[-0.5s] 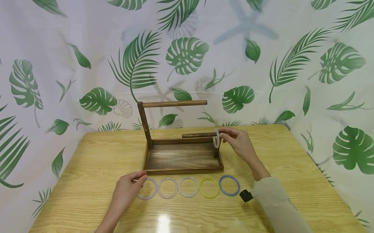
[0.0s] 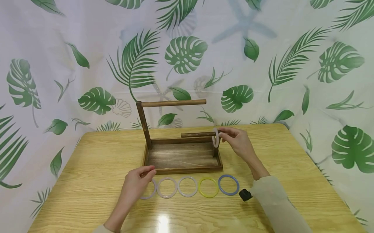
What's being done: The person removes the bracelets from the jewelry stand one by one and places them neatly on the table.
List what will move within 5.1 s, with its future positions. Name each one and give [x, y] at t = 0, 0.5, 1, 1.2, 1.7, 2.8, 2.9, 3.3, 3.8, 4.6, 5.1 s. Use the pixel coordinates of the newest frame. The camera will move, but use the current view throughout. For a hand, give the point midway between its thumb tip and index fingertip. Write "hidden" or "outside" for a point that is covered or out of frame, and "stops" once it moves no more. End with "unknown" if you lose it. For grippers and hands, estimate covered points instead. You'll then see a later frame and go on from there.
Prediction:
left hand: [165, 165] [173, 161] [184, 158] [188, 156] [197, 152] [208, 144] [208, 144] [211, 141] [213, 140] [220, 140] [222, 140]

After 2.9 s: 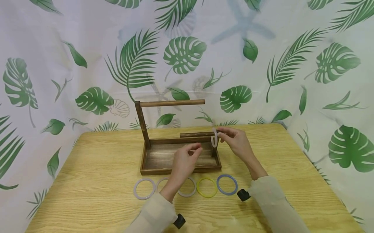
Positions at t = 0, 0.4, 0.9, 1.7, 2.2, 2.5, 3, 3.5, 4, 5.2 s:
left hand: [207, 144] [209, 141] [212, 140] [218, 140] [220, 140] [221, 140] [223, 140] [220, 140] [218, 140] [213, 140]

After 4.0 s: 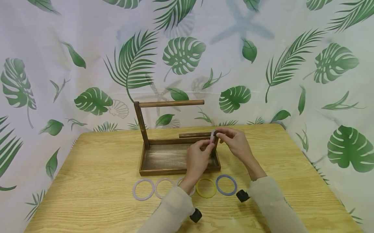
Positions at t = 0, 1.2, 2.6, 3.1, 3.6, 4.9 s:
translucent pale pink bracelet: [212, 138] [207, 139] [202, 142] [199, 141] [197, 142] [190, 142]
left hand: [217, 140] [212, 140] [206, 142] [204, 141] [201, 141] [192, 141]

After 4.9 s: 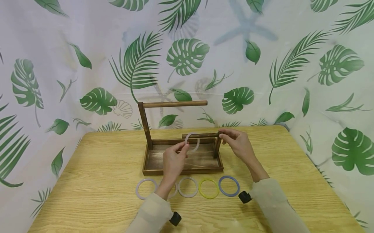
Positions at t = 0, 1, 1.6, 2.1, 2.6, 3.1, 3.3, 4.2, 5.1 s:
translucent pale pink bracelet: [192, 142] [187, 143] [178, 144] [171, 144] [165, 145] [160, 147] [157, 148] [144, 155] [133, 161]
left hand: [195, 141] [190, 141] [180, 141] [174, 143] [168, 144] [163, 146] [161, 147] [147, 153] [137, 161]

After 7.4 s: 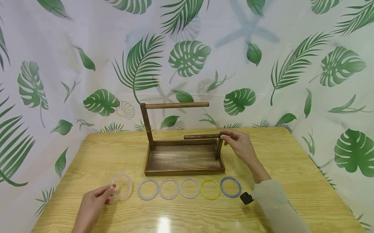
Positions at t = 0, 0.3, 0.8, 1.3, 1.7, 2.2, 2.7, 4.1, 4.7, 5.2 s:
translucent pale pink bracelet: [122, 186] [123, 188] [124, 190] [125, 190] [125, 190] stops
left hand: [126, 181] [128, 182] [129, 183] [130, 183] [129, 184] [129, 186] [130, 186] [123, 175] [119, 164] [122, 155]
right hand: [224, 132] [224, 133] [224, 133] [224, 133] [224, 133] [224, 133] [224, 133] [225, 130] [231, 127] [237, 126]

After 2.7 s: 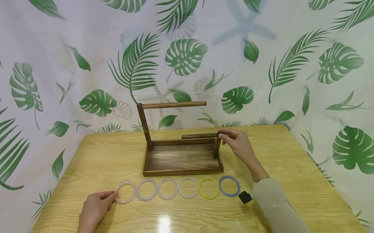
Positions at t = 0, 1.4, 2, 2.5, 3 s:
left hand: [129, 187] [121, 176] [116, 165] [120, 155] [123, 149]
right hand: [222, 132] [223, 129] [229, 126] [235, 125] [230, 127]

